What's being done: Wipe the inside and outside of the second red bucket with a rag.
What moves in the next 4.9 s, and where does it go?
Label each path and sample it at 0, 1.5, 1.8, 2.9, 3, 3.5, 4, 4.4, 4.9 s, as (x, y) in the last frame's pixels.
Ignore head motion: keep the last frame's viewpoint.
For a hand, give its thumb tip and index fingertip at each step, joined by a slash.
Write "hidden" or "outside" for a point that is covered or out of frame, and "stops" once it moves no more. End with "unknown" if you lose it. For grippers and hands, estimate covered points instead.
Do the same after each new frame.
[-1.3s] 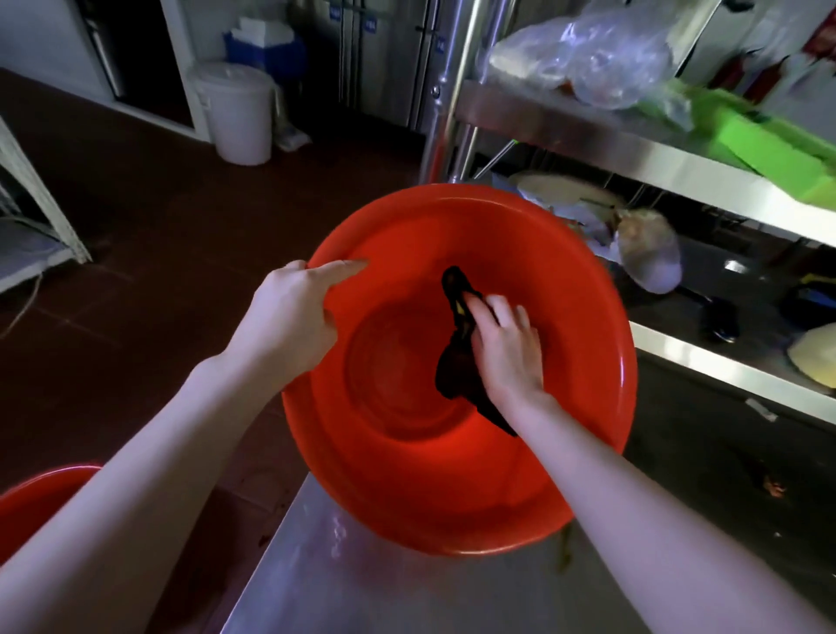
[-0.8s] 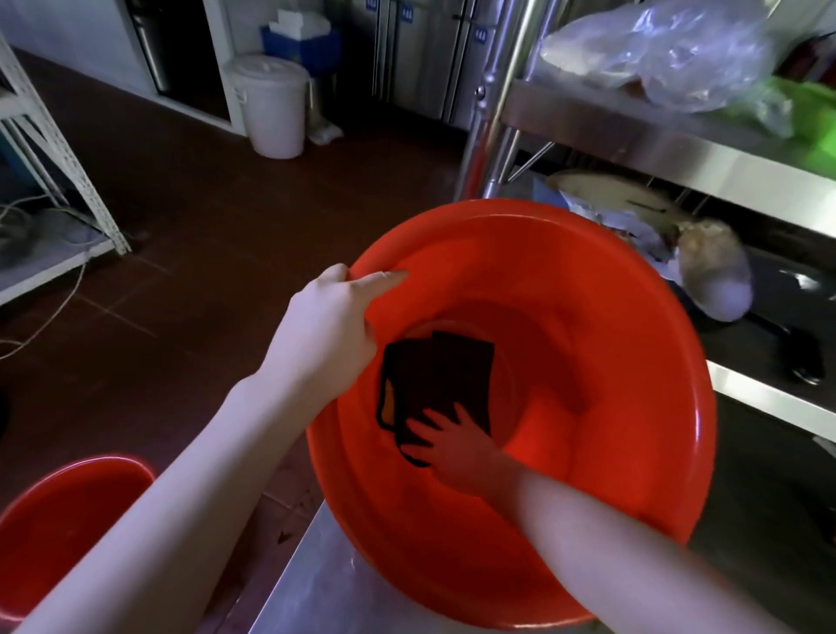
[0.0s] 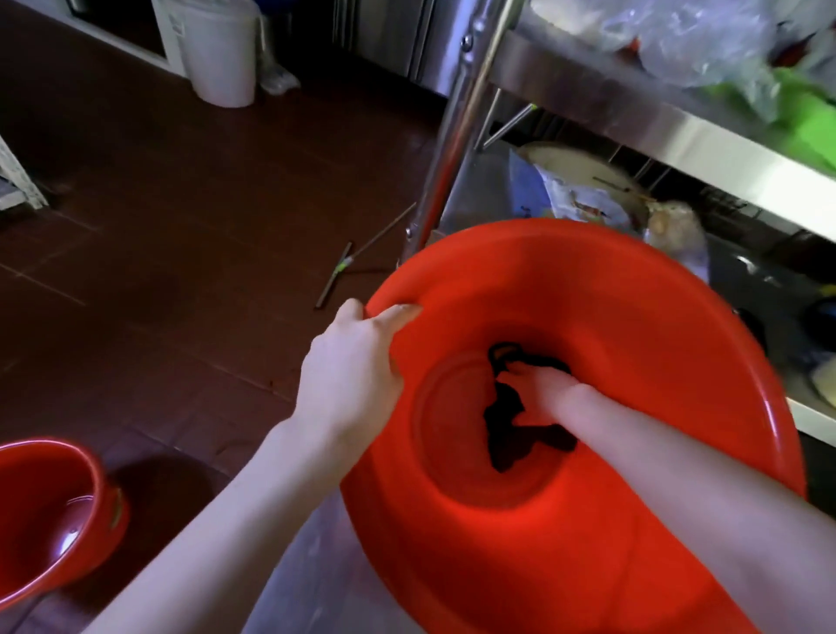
red bucket with green handle grip: (562, 438) (507, 402) (504, 410) (513, 415) (514, 417) (502, 411) (512, 401) (506, 406) (501, 406)
dark grey rag: (522, 408) (423, 375) (425, 372) (374, 399) (377, 404) (505, 382) (439, 315) (455, 327) (438, 396)
left hand: (379, 347)/(424, 287) (339, 312)/(389, 256) (328, 330)/(374, 276) (338, 337)/(384, 279) (340, 337)/(384, 282) (334, 327)/(384, 274) (332, 338)/(385, 282) (329, 332)/(374, 278) (328, 328)/(374, 273)
right hand: (512, 418)/(495, 376) (393, 429)/(374, 403) (400, 411)/(373, 372) (376, 386)/(372, 375) (374, 389)/(370, 377) (492, 385)/(505, 362) (403, 348)/(388, 318) (427, 354)/(416, 303) (444, 444)/(408, 419)

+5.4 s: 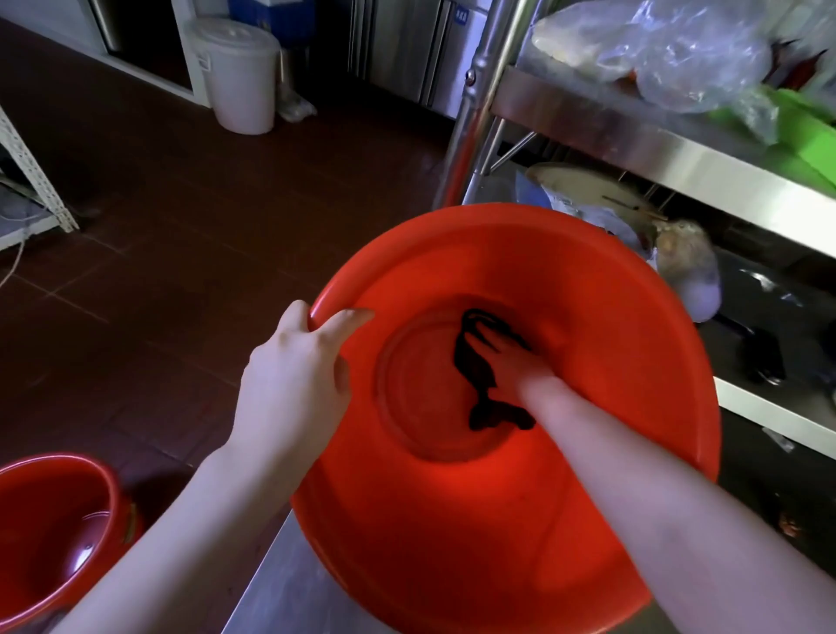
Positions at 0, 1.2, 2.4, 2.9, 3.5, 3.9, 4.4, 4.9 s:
red bucket with green handle grip: (503, 421) (475, 539) outside outside outside outside outside outside
dark grey rag: (489, 370) (615, 545) outside outside outside outside outside outside
left hand: (328, 355)/(367, 301) (357, 472)/(346, 387) outside outside/(398, 552) (379, 618)/(385, 521) outside outside/(392, 492) (442, 623)/(448, 528)
right hand: (489, 387)/(471, 329) (666, 562)/(601, 444) outside outside/(495, 523) outside/(408, 539) outside/(689, 595) outside (665, 629)/(697, 568)

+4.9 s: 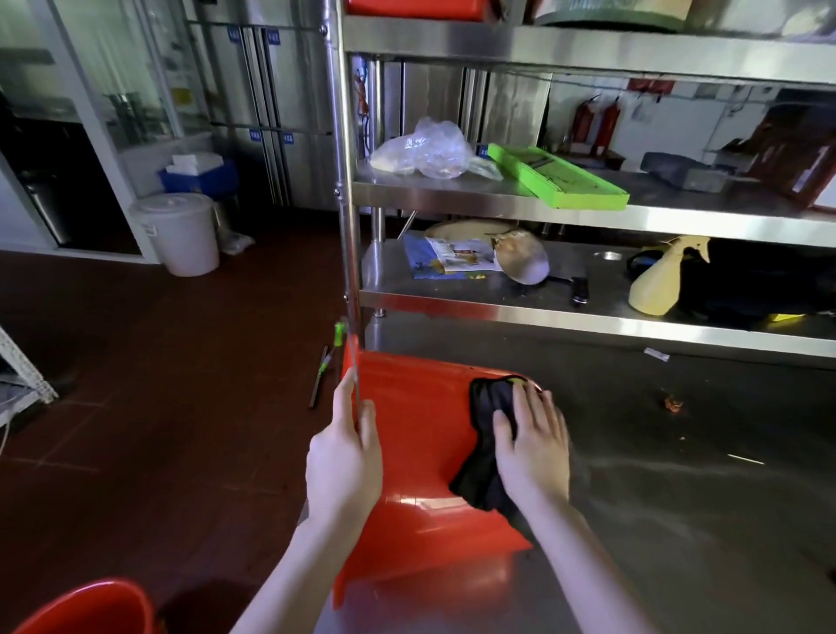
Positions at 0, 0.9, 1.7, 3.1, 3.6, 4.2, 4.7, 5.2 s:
red bucket with green handle grip: (438, 464) (438, 476) (431, 505) (414, 474) (394, 501) (415, 455) (397, 477) (390, 497)
dark grey rag: (496, 447) (408, 438) (479, 456) (470, 438) (370, 500) (420, 432) (499, 451) (362, 477)
left hand: (363, 401)/(357, 366) (335, 463)/(334, 418) (339, 418)/(303, 359) (323, 496)/(269, 436) (311, 376)/(272, 328) (329, 430)/(299, 366) (298, 478)/(266, 413) (282, 459)/(239, 393)
right hand: (503, 415)/(522, 390) (352, 410)/(360, 371) (458, 399)/(463, 385) (429, 394)/(438, 368) (305, 492)/(305, 438) (380, 398)/(387, 367) (488, 392)/(493, 385) (309, 449)/(317, 401)

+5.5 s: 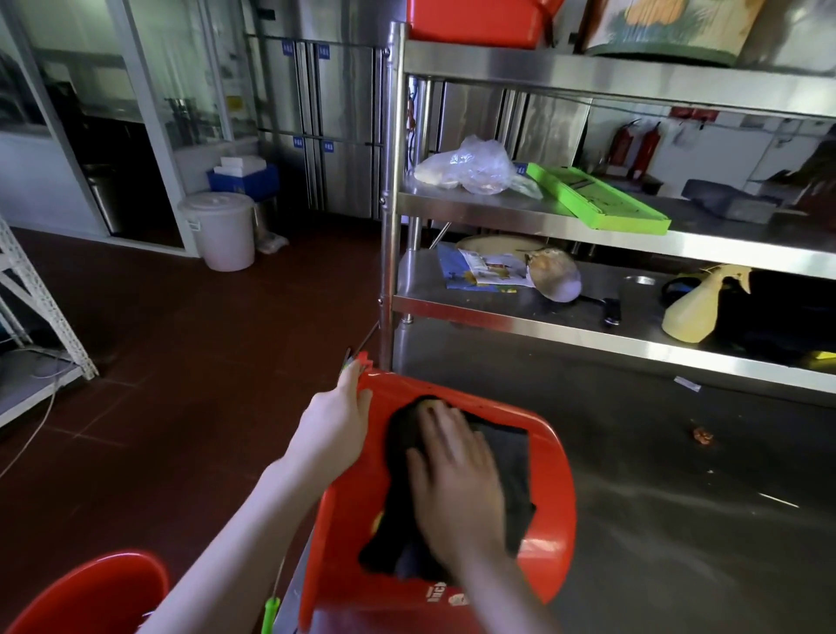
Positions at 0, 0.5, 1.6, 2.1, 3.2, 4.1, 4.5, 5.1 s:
red bucket with green handle grip: (438, 494) (432, 493) (383, 497) (380, 520) (380, 507) (386, 511) (389, 474) (387, 484)
dark grey rag: (447, 490) (405, 466) (488, 483) (351, 517) (475, 494) (435, 464) (382, 504) (375, 451)
left hand: (365, 383)/(356, 351) (342, 416)/(345, 370) (271, 531)/(272, 468) (298, 391)/(284, 372) (304, 397)/(311, 368) (296, 430)/(302, 394) (296, 418)/(297, 408) (321, 376)/(318, 340)
right hand: (414, 455)/(423, 416) (355, 424)/(362, 388) (491, 423)/(497, 410) (305, 492)/(316, 437) (438, 438)/(447, 414) (391, 413)/(393, 392) (322, 514)/(328, 457) (325, 422)/(331, 383)

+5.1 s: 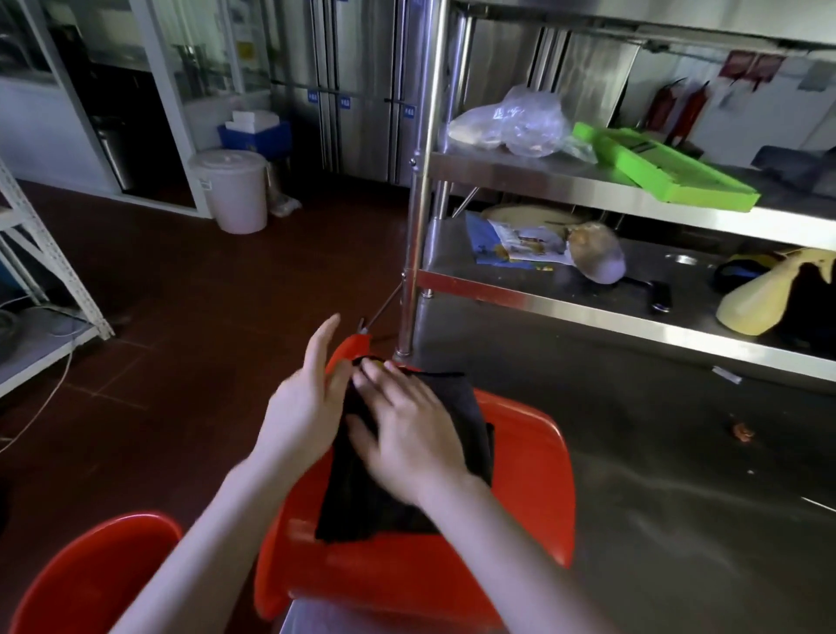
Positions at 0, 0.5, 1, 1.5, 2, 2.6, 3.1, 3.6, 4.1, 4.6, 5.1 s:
red bucket with green handle grip: (418, 490) (421, 497) (427, 521) (433, 521) (402, 534) (396, 555) (414, 488) (395, 495) (413, 498) (410, 520) (408, 553)
dark grey rag: (405, 451) (487, 444) (517, 501) (447, 507) (402, 542) (404, 446) (481, 458) (491, 518) (487, 427) (396, 441) (410, 530)
left hand: (345, 364)/(342, 323) (361, 389)/(329, 344) (366, 445)/(325, 374) (359, 473)/(322, 396) (328, 399)/(285, 356) (288, 429)/(293, 370) (304, 445)/(306, 386) (330, 372)/(307, 312) (304, 411)/(310, 368) (289, 469)/(295, 417) (318, 402)/(334, 341)
right hand: (350, 418)/(356, 372) (448, 384)/(451, 371) (499, 440)/(498, 413) (388, 474)/(406, 419) (332, 574)/(317, 486) (368, 396)/(368, 394) (437, 412)/(448, 373) (448, 510)/(447, 443) (462, 374)/(457, 376) (351, 386)/(364, 363) (345, 520)/(339, 443)

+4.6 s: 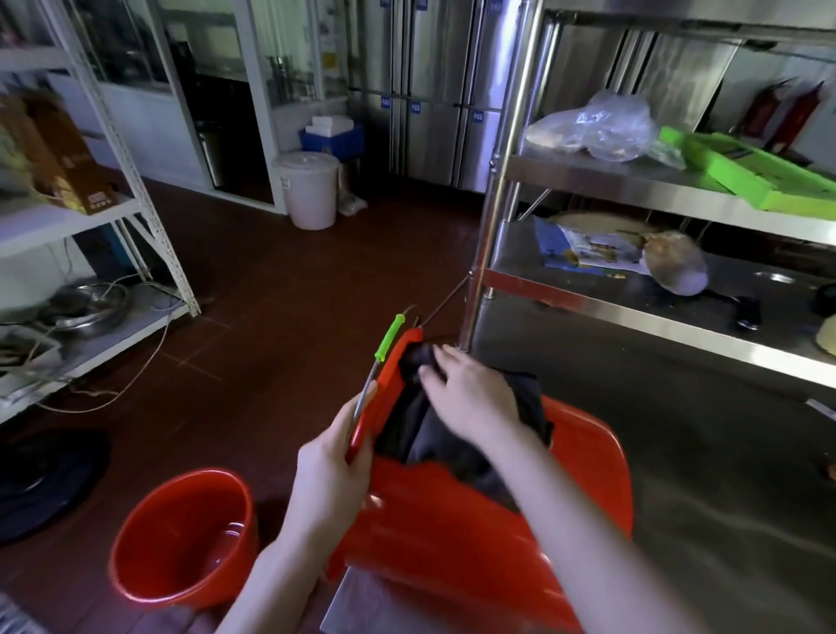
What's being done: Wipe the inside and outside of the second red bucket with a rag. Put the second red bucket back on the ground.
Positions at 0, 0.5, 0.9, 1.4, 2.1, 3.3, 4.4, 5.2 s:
red bucket with green handle grip: (477, 490) (472, 520) (461, 537) (474, 563) (458, 600) (453, 492) (314, 425) (238, 386)
dark grey rag: (464, 421) (473, 491) (479, 445) (554, 552) (425, 454) (546, 511) (540, 552) (540, 552)
left hand: (371, 431)/(381, 385) (399, 375)/(417, 322) (377, 440)/(399, 377) (387, 481)/(399, 399) (339, 558)/(341, 475) (338, 526)/(342, 518) (286, 493)/(302, 462) (182, 517)/(189, 451)
right hand: (426, 366)/(435, 348) (419, 480)/(416, 413) (450, 394)/(445, 383) (516, 556)/(508, 472) (405, 437)/(405, 400) (551, 561)/(535, 465) (423, 401)/(446, 389) (319, 399)/(345, 374)

